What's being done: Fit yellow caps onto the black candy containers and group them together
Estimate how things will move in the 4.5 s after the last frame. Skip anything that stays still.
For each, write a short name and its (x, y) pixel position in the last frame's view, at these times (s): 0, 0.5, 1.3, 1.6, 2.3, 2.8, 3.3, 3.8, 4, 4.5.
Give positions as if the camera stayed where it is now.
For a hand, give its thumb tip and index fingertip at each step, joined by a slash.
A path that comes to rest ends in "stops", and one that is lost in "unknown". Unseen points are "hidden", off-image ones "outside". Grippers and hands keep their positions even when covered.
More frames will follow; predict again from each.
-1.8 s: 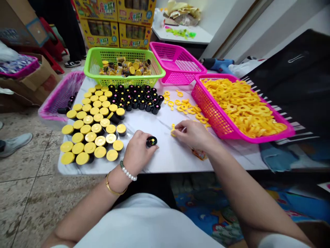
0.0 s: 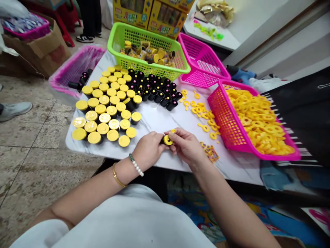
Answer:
black candy container: (166, 141) (164, 142) (166, 144) (164, 144) (165, 145) (142, 135) (140, 131) stops
yellow cap: (168, 139) (167, 141) (168, 142) (167, 142) (168, 143) (144, 130) (140, 128) stops
left hand: (165, 146)/(165, 143) (164, 147)/(164, 146) (171, 149)/(165, 145) (172, 147)/(168, 149) (172, 152)/(168, 150) (151, 158)/(156, 146) (117, 161)/(123, 155) (131, 163)/(139, 159) (167, 148)/(168, 131) (164, 97)/(155, 95)
right hand: (168, 134)/(167, 136) (166, 135)/(167, 138) (166, 136)/(168, 140) (165, 137)/(168, 141) (164, 143)/(167, 142) (146, 126)/(146, 127) (135, 104)/(128, 104) (155, 103)/(151, 103) (191, 68)/(186, 75) (176, 73)/(170, 79)

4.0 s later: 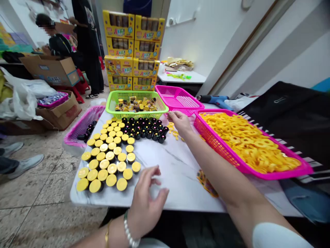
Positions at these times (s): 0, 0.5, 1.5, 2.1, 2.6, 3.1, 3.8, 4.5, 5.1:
black candy container: hidden hidden hidden hidden hidden hidden (159, 161) (161, 181) (159, 184)
yellow cap: hidden hidden hidden hidden hidden hidden hidden (187, 159) (173, 191)
bunch of black candy containers: (158, 132) (158, 130) (166, 136) (168, 139) (168, 142) (163, 153) (160, 152) stops
left hand: (162, 185)/(159, 167) (153, 135)/(146, 133) (161, 134)/(157, 132) (153, 125)/(154, 125) (154, 130)/(154, 127) (153, 149)/(147, 141) (165, 178)/(165, 166) (161, 187)/(163, 180) (160, 188)/(158, 181)
right hand: (167, 112)/(166, 116) (159, 114)/(157, 119) (159, 128)/(156, 128) (165, 121)/(158, 124) (165, 126)/(155, 130) (162, 136)/(151, 139) (188, 151)/(184, 147) (190, 158)/(187, 155) (178, 192)/(179, 189)

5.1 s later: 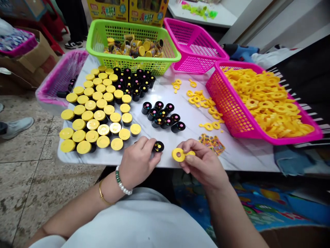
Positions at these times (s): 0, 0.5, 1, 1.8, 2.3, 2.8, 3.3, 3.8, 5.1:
black candy container: (158, 147) (156, 149) (157, 149) (159, 150) (157, 150) (138, 142) (137, 139) stops
yellow cap: (179, 154) (161, 148) (160, 148) (162, 149) (160, 149) (139, 140) (137, 137) stops
black candy container: hidden hidden hidden hidden hidden (176, 126) (176, 126) (176, 126) (168, 145)
yellow cap: hidden hidden hidden hidden hidden hidden hidden (202, 120) (173, 145)
left hand: (158, 150)/(157, 144) (160, 152)/(157, 146) (159, 153)/(160, 149) (162, 153)/(162, 145) (157, 157)/(161, 146) (148, 169)/(154, 164) (138, 148)/(143, 140) (170, 144)/(159, 119) (169, 149)/(169, 143)
right hand: (181, 155)/(181, 151) (162, 145)/(162, 143) (158, 144)/(162, 143) (169, 142)/(168, 149) (156, 147)/(160, 144) (138, 137)/(145, 138) (175, 133)/(172, 135) (206, 122)/(202, 122) (175, 143)/(182, 142)

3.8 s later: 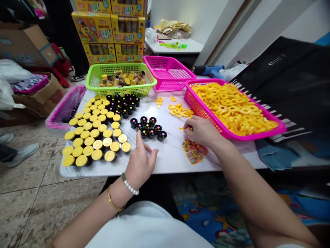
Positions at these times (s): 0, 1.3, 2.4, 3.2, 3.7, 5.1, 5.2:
black candy container: (162, 136) (157, 153) (157, 154) (136, 145) stops
yellow cap: (184, 128) (158, 152) (159, 153) (136, 143) stops
black candy container: hidden (151, 133) (151, 133) (151, 133) (152, 132) (155, 154) (155, 154)
yellow cap: hidden hidden hidden hidden (181, 129) (174, 152) (174, 153)
left hand: (154, 150)/(142, 131) (156, 156)/(156, 151) (161, 158)/(162, 153) (156, 157)/(156, 149) (151, 141)/(152, 135) (159, 159)/(156, 152) (158, 158)/(155, 152)
right hand: (185, 129)/(183, 130) (156, 149)/(163, 148) (159, 145)/(160, 148) (179, 126)/(181, 127) (176, 130)/(177, 127) (168, 153)/(170, 144) (169, 154)/(171, 149)

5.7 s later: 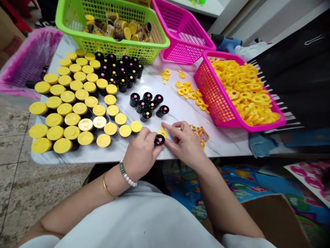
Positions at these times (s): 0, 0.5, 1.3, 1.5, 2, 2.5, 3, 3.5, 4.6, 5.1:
black candy container: (136, 128) (136, 128) (136, 128) (136, 128) (136, 128) (136, 128) (136, 128) (118, 124) (101, 147) (101, 147)
yellow cap: (136, 126) (136, 126) (136, 126) (136, 126) (136, 126) (136, 126) (136, 126) (117, 122) (100, 145) (100, 145)
black candy container: (159, 141) (161, 141) (159, 143) (157, 141) (159, 143) (160, 143) (142, 129) (121, 116) (117, 141) (117, 141)
yellow cap: (163, 132) (171, 139) (162, 142) (163, 140) (162, 141) (161, 141) (142, 126) (121, 114) (116, 139) (116, 139)
left hand: (161, 144)/(159, 138) (161, 146)/(158, 141) (162, 149)/(161, 146) (165, 141)/(163, 145) (163, 148)/(162, 142) (160, 149)/(160, 136) (135, 142)/(139, 128) (122, 142)/(127, 124) (126, 176)/(135, 170) (153, 131)/(143, 111)
right hand: (165, 138)/(163, 126) (171, 139)/(172, 135) (160, 138)/(166, 138) (160, 137)/(165, 137) (173, 135)/(170, 137) (159, 141)/(162, 138) (142, 130)/(143, 126) (121, 129)/(118, 112) (182, 108)/(174, 101) (182, 113)/(178, 112)

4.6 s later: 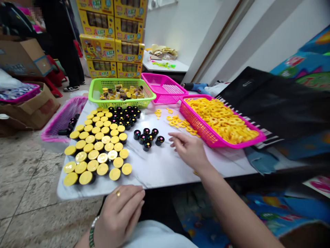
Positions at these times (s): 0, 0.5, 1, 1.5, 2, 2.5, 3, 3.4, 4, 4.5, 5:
black candy container: (147, 146) (147, 146) (152, 149) (154, 164) (157, 165) (154, 164) (156, 165) (152, 165) (133, 153) stops
yellow cap: hidden (173, 136) (162, 158) (158, 162) (157, 163) (158, 162) (158, 164) (154, 163) (133, 151) stops
black candy container: (160, 141) (160, 141) (160, 141) (160, 141) (160, 141) (160, 141) (160, 141) (160, 141) (160, 141) (160, 143) (153, 164)
left hand: (137, 200)/(145, 192) (156, 158)/(145, 143) (155, 154)/(149, 145) (155, 169)/(154, 162) (155, 170)/(155, 164) (158, 163)/(156, 164) (159, 169)/(158, 162) (156, 171)/(154, 157) (158, 170)/(158, 165) (158, 167)/(153, 155) (155, 168)/(153, 155)
right hand: (174, 138)/(168, 133) (177, 141)/(174, 140) (166, 162)/(163, 152) (161, 165)/(158, 160) (154, 162)/(156, 162) (155, 161)/(159, 159) (161, 158)/(159, 157) (151, 159)/(153, 160) (180, 132)/(180, 132) (160, 148)/(158, 141) (179, 140)/(178, 136)

